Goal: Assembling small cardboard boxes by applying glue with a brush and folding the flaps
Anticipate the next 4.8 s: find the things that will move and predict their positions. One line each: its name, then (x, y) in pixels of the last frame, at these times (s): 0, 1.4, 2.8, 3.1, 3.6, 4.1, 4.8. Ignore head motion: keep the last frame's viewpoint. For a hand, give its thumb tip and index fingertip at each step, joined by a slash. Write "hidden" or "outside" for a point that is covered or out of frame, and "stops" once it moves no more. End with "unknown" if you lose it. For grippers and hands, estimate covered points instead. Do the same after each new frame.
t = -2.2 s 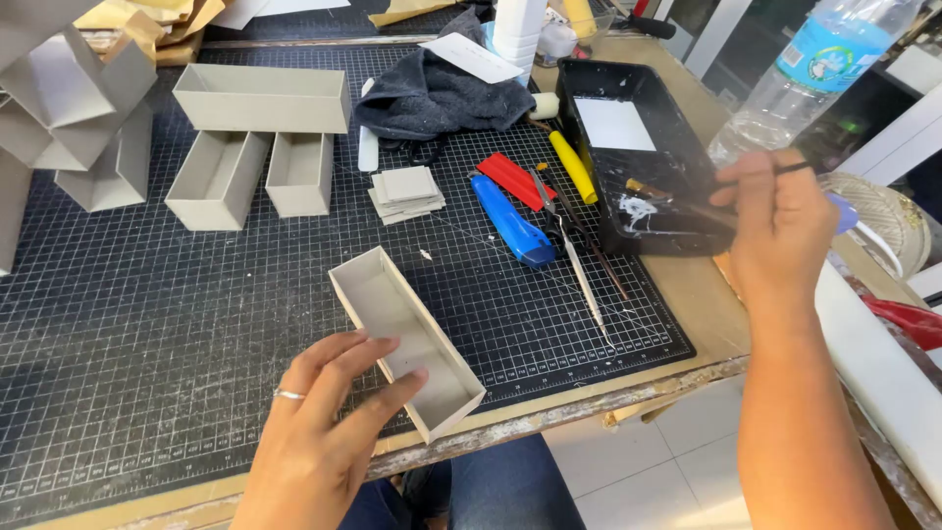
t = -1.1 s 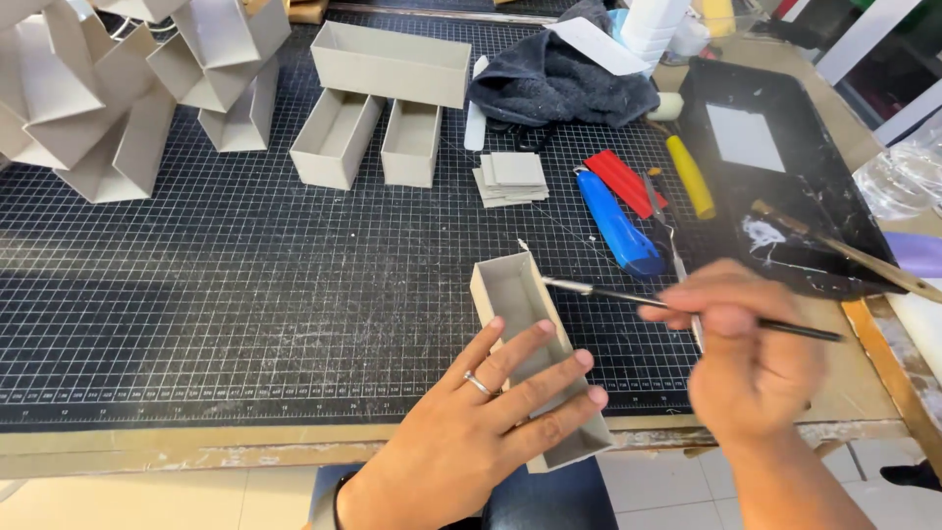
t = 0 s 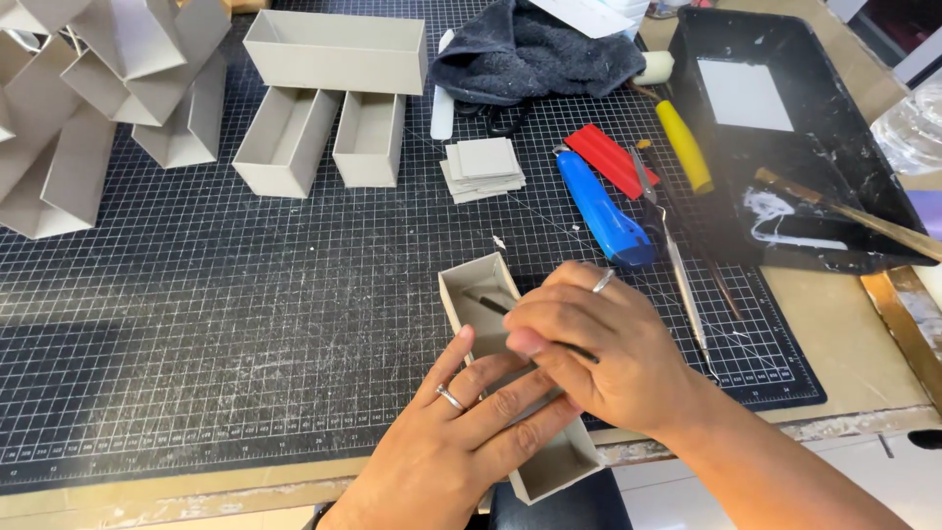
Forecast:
long grey open cardboard box: (520, 375) (539, 368) (545, 369) stops
thin black-handled glue brush: (530, 325) (869, 191) (858, 226) (705, 324) (549, 310) (557, 312) (564, 308)
left hand: (515, 439)/(572, 404) (548, 428)/(607, 387) (541, 422)/(606, 390) (549, 421)/(609, 387) (543, 426)/(607, 391) (541, 422)/(612, 391) (542, 420)/(613, 385)
right hand: (523, 335)/(516, 327) (882, 160)/(841, 200) (893, 207)/(854, 216) (742, 333)/(685, 326) (544, 317)/(532, 312) (547, 321)/(546, 315) (556, 309)/(549, 303)

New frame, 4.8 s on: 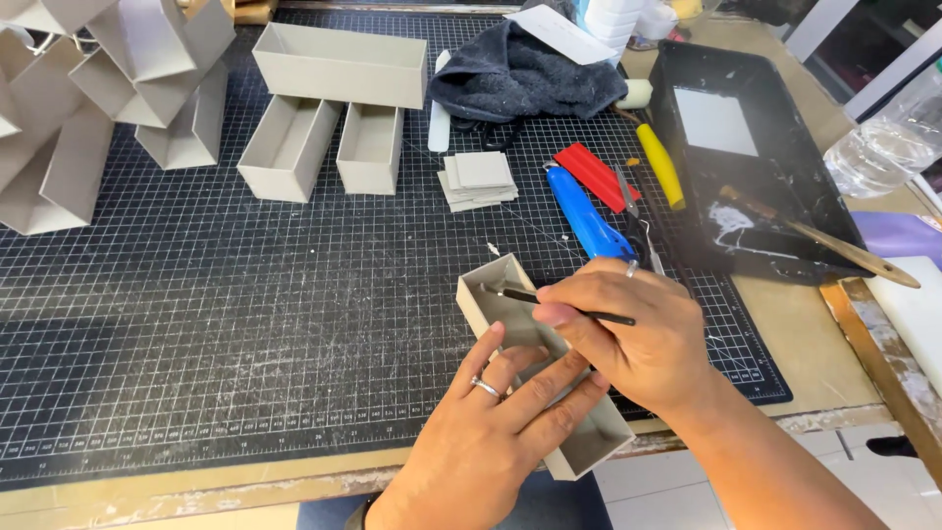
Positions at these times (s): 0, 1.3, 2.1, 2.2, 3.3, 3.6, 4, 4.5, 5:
thin black-handled glue brush: (559, 305) (539, 325) (584, 320) (579, 320) (542, 331) (538, 332) (525, 337) (542, 339) (553, 340)
left hand: (536, 413)/(603, 378) (551, 417)/(596, 385) (573, 415)/(621, 370) (578, 418)/(626, 370) (581, 417)/(603, 385) (581, 413)/(608, 380) (578, 413)/(610, 374) (579, 417)/(607, 382) (576, 413)/(605, 385)
right hand: (552, 306)/(545, 300) (523, 330)/(514, 319) (577, 325)/(568, 319) (571, 331)/(562, 318) (527, 325)/(532, 321) (517, 339)/(526, 325) (495, 348)/(512, 339) (522, 352)/(531, 334) (563, 360)/(541, 342)

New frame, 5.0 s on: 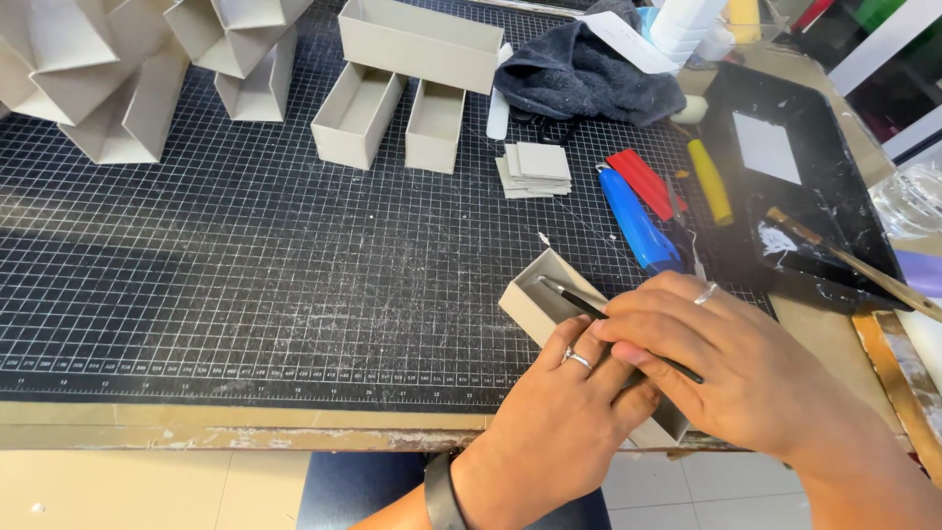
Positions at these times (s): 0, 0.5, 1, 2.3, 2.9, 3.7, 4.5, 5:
thin black-handled glue brush: (620, 328) (611, 328) (627, 317) (909, 252) (672, 318) (663, 321) (658, 318) (680, 315)
left hand: (626, 402)/(658, 379) (627, 404)/(658, 381) (633, 407)/(663, 374) (569, 362)/(580, 376) (573, 385)/(635, 382) (574, 384)/(636, 381) (580, 386)/(638, 380) (575, 379)/(638, 379)
right hand: (627, 347)/(607, 329) (624, 334)/(594, 329) (634, 340)/(617, 317) (933, 223)/(913, 235) (676, 328)/(658, 321) (650, 338)/(651, 320) (648, 332)/(649, 312) (678, 332)/(676, 311)

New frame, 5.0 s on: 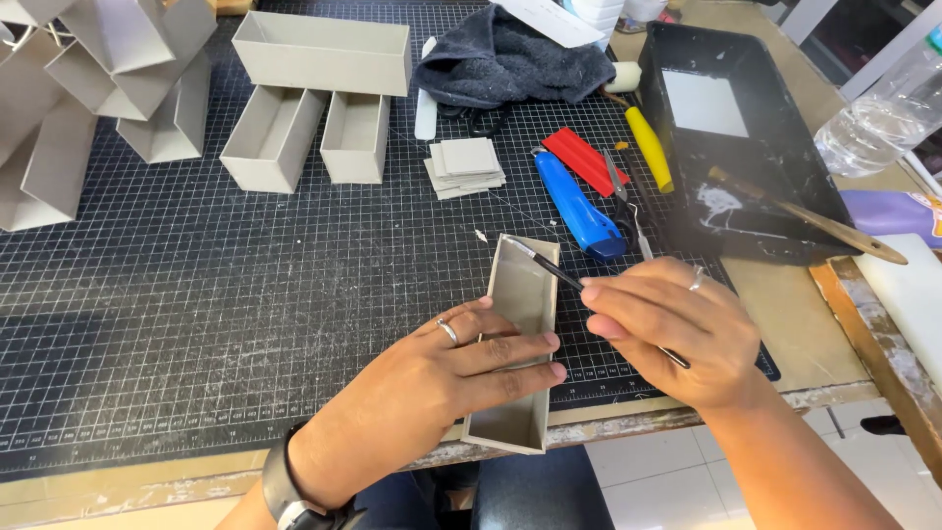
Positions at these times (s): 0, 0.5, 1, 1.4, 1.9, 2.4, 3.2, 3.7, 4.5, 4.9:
long grey open cardboard box: (514, 344) (514, 343) (513, 342) (513, 345) (521, 341) (467, 307) (486, 294) (499, 318) (460, 321) (462, 323)
thin black-handled glue brush: (596, 300) (583, 309) (589, 301) (618, 288) (863, 188) (830, 206) (850, 232) (831, 394) (770, 447) (747, 451)
left hand: (500, 381)/(562, 372) (506, 387)/(564, 370) (503, 383)/(563, 369) (502, 382)/(564, 371) (598, 393)/(528, 308) (436, 351)/(431, 337) (541, 340)/(540, 329) (512, 377)/(545, 361) (487, 377)/(527, 367) (489, 385)/(526, 374)
right hand: (595, 318)/(592, 297) (575, 323)/(571, 305) (582, 309)/(578, 294) (623, 311)/(616, 289) (891, 152)/(862, 175) (842, 182)/(822, 199) (897, 220)/(836, 222) outside/(920, 398) (904, 464)/(806, 434) (866, 467)/(781, 439)

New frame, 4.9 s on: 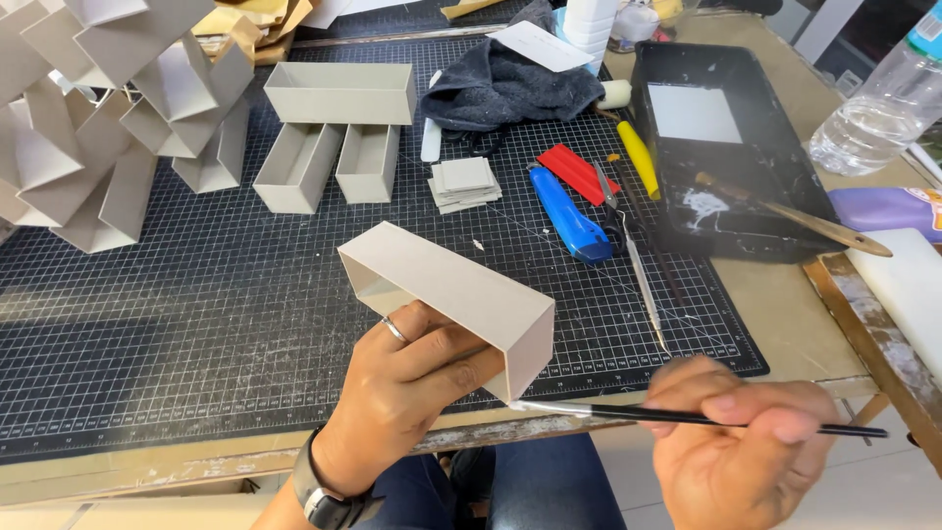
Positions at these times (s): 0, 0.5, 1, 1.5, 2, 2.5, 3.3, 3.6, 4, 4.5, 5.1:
long grey open cardboard box: (446, 309) (445, 317) (457, 331) (458, 341) (460, 346) (450, 348) (454, 343) (449, 340) (438, 343) (442, 351) (442, 353)
thin black-handled glue brush: (699, 418) (723, 384) (719, 356) (747, 340) (725, 341) (711, 332) (797, 199) (804, 195) (845, 234) (712, 367) (716, 362)
left hand: (466, 360)/(505, 355) (464, 367)/(505, 355) (477, 377)/(514, 370) (468, 380)/(505, 386) (476, 391)/(510, 390) (474, 391)/(510, 383) (480, 394)/(516, 378) (483, 391)/(512, 373) (467, 383)/(500, 377) (465, 390)/(501, 388) (465, 394)/(501, 392)
right hand: (795, 424)/(734, 409) (806, 383)/(763, 379) (801, 338)/(743, 345) (835, 322)/(771, 327) (802, 314)/(741, 327) (801, 323)/(760, 323) (792, 196)/(763, 214) (829, 178)/(789, 196) (909, 226)/(850, 234) (807, 385)/(742, 372) (817, 375)/(756, 367)

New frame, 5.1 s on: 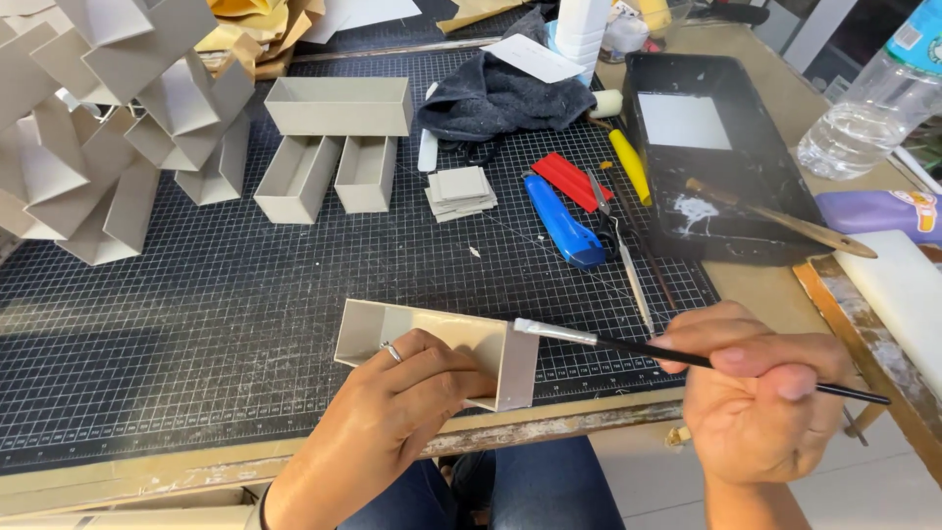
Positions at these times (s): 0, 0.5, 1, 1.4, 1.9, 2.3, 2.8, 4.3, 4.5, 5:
long grey open cardboard box: (437, 353) (436, 356) (433, 357) (436, 353) (431, 351) (423, 343) (419, 347) (324, 141) stops
thin black-handled glue brush: (702, 361) (694, 359) (707, 366) (700, 369) (703, 395) (689, 422) (677, 336) (677, 286) hidden hidden
left hand: (460, 392)/(495, 391) (459, 395)/(491, 392) (456, 399)/(488, 395) (453, 393)/(486, 392) (454, 392)/(489, 383) (445, 383)/(480, 376) (439, 390)/(477, 385) (347, 160)/(366, 131) (168, 108)/(184, 97) outside
right hand: (797, 372)/(740, 365) (775, 366)/(721, 359) (795, 375)/(736, 368) (777, 378)/(725, 375) (785, 428)/(742, 402) (764, 443)/(708, 420) (748, 309)/(704, 326) (755, 303)/(732, 276) unknown

